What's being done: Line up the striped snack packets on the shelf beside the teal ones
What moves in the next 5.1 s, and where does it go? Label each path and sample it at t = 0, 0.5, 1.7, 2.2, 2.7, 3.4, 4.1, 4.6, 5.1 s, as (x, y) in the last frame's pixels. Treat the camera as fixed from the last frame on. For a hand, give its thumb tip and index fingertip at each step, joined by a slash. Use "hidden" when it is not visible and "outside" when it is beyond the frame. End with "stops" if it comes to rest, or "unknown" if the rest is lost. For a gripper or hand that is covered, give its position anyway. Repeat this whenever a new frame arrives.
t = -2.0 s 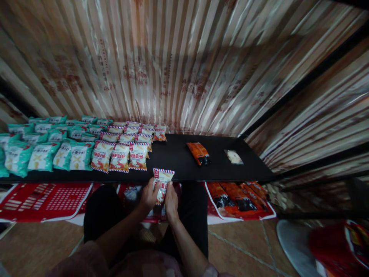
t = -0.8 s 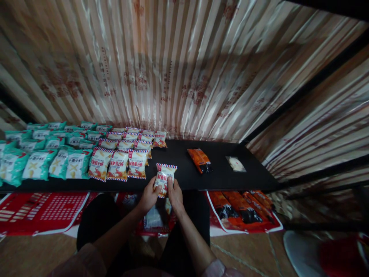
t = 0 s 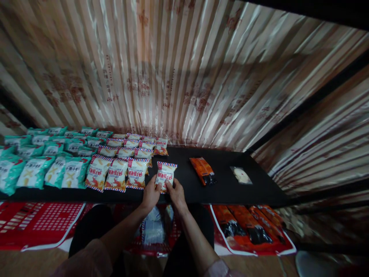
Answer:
striped snack packet: (165, 176) (167, 168) (166, 153) (164, 150) (162, 150) (161, 150) (161, 151) (161, 152) (161, 156)
left hand: (159, 183)/(158, 175) (160, 179)/(159, 171) (160, 175)/(162, 163) (160, 172)/(161, 161) (160, 173)/(160, 160) (160, 171)/(160, 160) (161, 171)/(160, 160) (163, 175)/(163, 164) (166, 192)/(169, 182)
right hand: (167, 180)/(167, 179) (168, 173)/(169, 173) (167, 158)/(167, 158) (165, 156)/(166, 155) (164, 155)/(168, 149) (163, 156)/(168, 150) (163, 158)/(168, 152) (167, 162)/(170, 158) (170, 179)/(167, 174)

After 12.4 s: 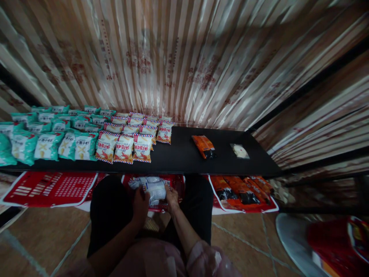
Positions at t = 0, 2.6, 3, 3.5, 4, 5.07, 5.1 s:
striped snack packet: hidden (152, 192) (154, 187) (159, 182) (165, 173) (166, 160) (167, 159)
left hand: (147, 192)/(144, 187) (152, 184)/(151, 183) (159, 175)/(155, 179) (159, 166)/(157, 171) (160, 172)/(160, 173) (161, 168)/(161, 166) (160, 167)/(161, 165)
right hand: (165, 181)/(162, 186) (159, 182)/(152, 194) (157, 184)/(154, 189) (164, 178)/(159, 182) (172, 169)/(165, 172) (172, 160)/(168, 161) (172, 160)/(168, 161)

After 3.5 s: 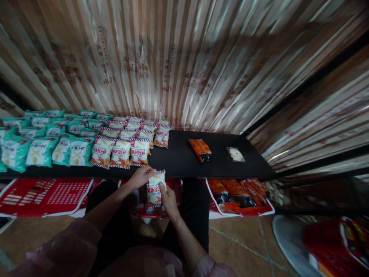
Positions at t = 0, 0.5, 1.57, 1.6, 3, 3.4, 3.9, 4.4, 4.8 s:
striped snack packet: (156, 188) (162, 178) (163, 164) (164, 164) (166, 147) (164, 143) (162, 142) stops
left hand: (156, 171)/(154, 176) (157, 177)/(156, 178) (158, 173)/(158, 170) (157, 172)/(158, 170) (161, 164)/(162, 153) (160, 160)/(161, 148) stops
right hand: (161, 184)/(156, 187) (169, 174)/(162, 177) (169, 165)/(165, 166) (169, 164)/(165, 166) (168, 148)/(167, 149) (166, 144)/(165, 145) (165, 144)/(164, 144) (164, 146)/(168, 143) (164, 148)/(167, 143)

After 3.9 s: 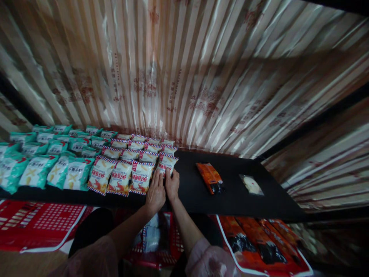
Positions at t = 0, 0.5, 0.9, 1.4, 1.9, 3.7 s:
left hand: (161, 186)/(163, 172) (161, 187)/(163, 173) (162, 188)/(164, 174) (163, 190)/(165, 177) (164, 212)/(167, 201) unknown
right hand: (169, 169)/(168, 168) (168, 171)/(172, 167) (167, 173)/(171, 167) (168, 177)/(172, 171) (168, 200)/(164, 191) (166, 229)/(163, 233)

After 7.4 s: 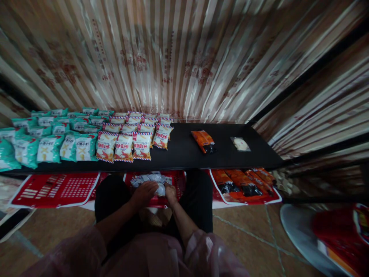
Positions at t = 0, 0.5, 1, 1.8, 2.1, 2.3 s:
striped snack packet: (159, 190) (156, 188) (155, 187) (156, 186) (158, 184) (160, 183)
left hand: (156, 194)/(160, 188) (156, 190)/(159, 185) (156, 184)/(154, 184) (157, 178)/(155, 179) (157, 175)/(156, 172) (158, 173)/(155, 167)

